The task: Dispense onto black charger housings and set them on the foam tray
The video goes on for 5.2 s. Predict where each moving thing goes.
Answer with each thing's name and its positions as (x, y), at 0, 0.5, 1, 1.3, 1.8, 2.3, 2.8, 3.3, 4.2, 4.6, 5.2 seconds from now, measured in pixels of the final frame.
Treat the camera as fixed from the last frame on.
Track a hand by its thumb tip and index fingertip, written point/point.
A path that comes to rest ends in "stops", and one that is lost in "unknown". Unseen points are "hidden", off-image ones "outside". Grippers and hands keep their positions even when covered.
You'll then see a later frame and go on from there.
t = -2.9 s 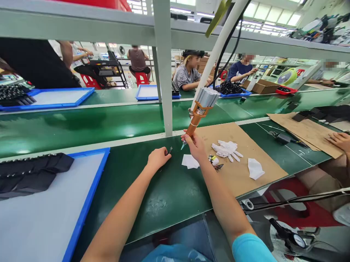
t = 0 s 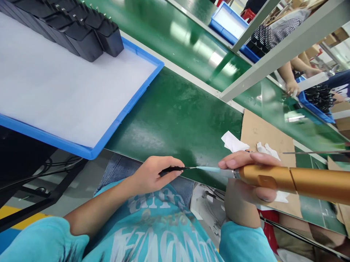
gold glue dispenser with blue nozzle: (306, 182) (306, 181) (309, 181) (311, 184) (311, 182) (317, 180) outside (329, 107) outside stops
black tweezers: (173, 170) (174, 170) (181, 169) (180, 173) (179, 169) (187, 170) (174, 156) (215, 133) (216, 137) (217, 138) (215, 141)
white wiping tissue: (282, 197) (282, 197) (282, 197) (282, 197) (282, 197) (282, 197) (282, 197) (282, 197) (297, 191) (270, 174) (221, 153)
left hand: (178, 171)/(184, 168) (178, 172)/(185, 168) (182, 174)/(188, 170) (181, 175)/(189, 171) (180, 172)/(185, 169) (180, 175)/(191, 171) (170, 160)/(176, 157) (210, 134)/(209, 135) (212, 140)/(209, 137) (212, 140)/(209, 139) (213, 144)/(214, 144)
right hand: (270, 197)/(256, 155) (270, 195)/(255, 155) (275, 198)/(257, 158) (276, 202)/(258, 160) (262, 190)/(255, 155) (270, 195)/(258, 155) (249, 142)/(251, 124) (256, 117)/(259, 108) (301, 193)/(287, 188) (282, 178)/(269, 171) (229, 149)/(224, 146)

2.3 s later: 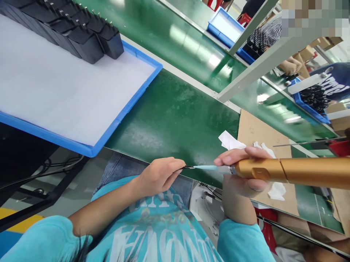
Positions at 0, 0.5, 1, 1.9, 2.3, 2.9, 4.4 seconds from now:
gold glue dispenser with blue nozzle: (302, 172) (348, 131) (316, 106) outside stops
black tweezers: (185, 167) (172, 154) (209, 132) (209, 136) (210, 137) (208, 139) (206, 136)
white wiping tissue: (277, 191) (277, 191) (277, 191) (293, 188) (265, 171) (217, 151) (251, 106)
left hand: (178, 172)/(188, 168) (168, 158)/(174, 155) (207, 133)/(206, 134) (209, 139)/(206, 137) (209, 139)/(207, 138) (210, 143)/(211, 143) (205, 137)/(204, 139)
right hand: (259, 186)/(249, 150) (242, 139)/(244, 122) (251, 116)/(253, 108) (296, 191)/(283, 186) (277, 175)/(265, 169) (226, 148)/(220, 145) (262, 101)/(258, 100)

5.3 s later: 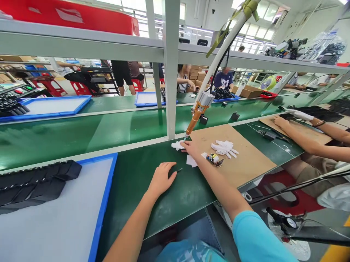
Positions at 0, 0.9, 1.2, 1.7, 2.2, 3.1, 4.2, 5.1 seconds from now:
gold glue dispenser with blue nozzle: (195, 118) (193, 131) (194, 130) (192, 127) (193, 129) (190, 127) (192, 133) (192, 128)
black tweezers: (176, 172) hidden hidden hidden hidden hidden hidden (170, 176)
white wiping tissue: (178, 146) (178, 167) (178, 167) (178, 166) (175, 170) (177, 166) (175, 168) (175, 161)
left hand: (174, 172)/(177, 165) (181, 158)/(182, 156) (181, 157)/(182, 156) (181, 157)/(181, 157) (180, 157)/(181, 157) (179, 156)/(179, 155) (179, 158)/(181, 156) (177, 160)/(178, 158)
right hand: (179, 142)/(179, 143) (177, 162)/(178, 164) (176, 162)/(181, 167) (178, 163)/(176, 160) (176, 166)/(176, 166) (178, 162)/(177, 161) (176, 163)/(176, 163) (180, 156)/(176, 151)

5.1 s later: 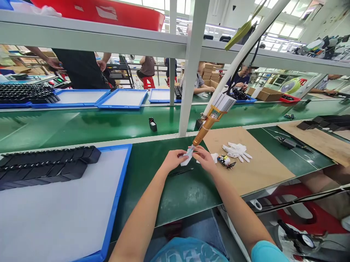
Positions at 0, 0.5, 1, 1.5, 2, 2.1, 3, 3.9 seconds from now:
gold glue dispenser with blue nozzle: (206, 127) (209, 127) (215, 129) (212, 131) stops
black charger housing: (153, 124) (153, 124) (153, 124) (139, 121) (164, 117) (170, 119) (185, 133) (169, 190)
black charger housing: (199, 124) (199, 124) (199, 124) (199, 124) (199, 124) (199, 124) (178, 139) (174, 145)
left hand: (188, 157)/(189, 155) (183, 155)/(184, 156) (154, 132)/(149, 125) (137, 129)/(126, 121) (157, 125)/(153, 122) (163, 127)/(160, 122) (171, 144)/(164, 132) (167, 203)/(160, 176)
right hand: (193, 153)/(189, 148) (196, 136)/(193, 130) (202, 139)/(205, 135) (200, 139)/(201, 132) (199, 140)/(199, 134) (200, 139)/(199, 133) (199, 141)/(198, 135) (201, 144)/(206, 139)

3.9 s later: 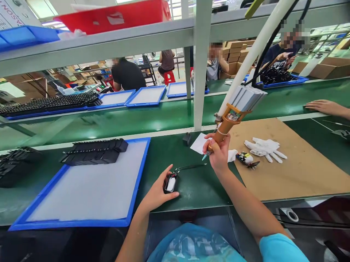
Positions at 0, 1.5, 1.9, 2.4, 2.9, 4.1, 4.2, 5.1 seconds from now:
gold glue dispenser with blue nozzle: (225, 127) (206, 144) (202, 145) (200, 145) (203, 140) (212, 129) (213, 129) (217, 123)
black charger housing: (171, 183) (166, 185) (168, 183) (169, 184) (167, 180) (173, 174) (173, 175) (127, 173)
left hand: (177, 192)/(172, 167) (177, 189)/(172, 180) (180, 186)/(175, 177) (184, 186)/(177, 177) (178, 183)/(172, 177) (176, 178)/(177, 167) (177, 176)/(179, 171) (125, 172)/(121, 162)
right hand: (211, 140)/(218, 134) (198, 156)/(191, 144) (196, 158)/(188, 141) (194, 160)/(185, 150) (201, 154)/(192, 142) (206, 141)/(203, 133) (206, 141)/(203, 134) (211, 133)/(213, 128)

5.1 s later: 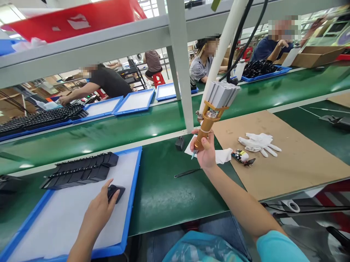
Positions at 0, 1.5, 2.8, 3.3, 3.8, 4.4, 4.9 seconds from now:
gold glue dispenser with blue nozzle: (206, 126) (205, 127) (202, 130) (201, 134) (201, 133) (200, 136) (199, 137)
black charger housing: (180, 143) (174, 187) (182, 192) (184, 193) (184, 191) (182, 190) (185, 193)
left hand: (116, 190)/(111, 179) (178, 187)/(175, 176) (183, 193)/(185, 180) (179, 200)/(180, 185) (181, 198)/(181, 185) (184, 193)/(180, 179) (178, 191)/(182, 182)
right hand: (202, 137)/(203, 131) (199, 139)/(201, 132) (195, 143)/(197, 134) (193, 148)/(193, 141) (194, 148)/(194, 139) (194, 151)/(192, 136) (193, 150)/(191, 137)

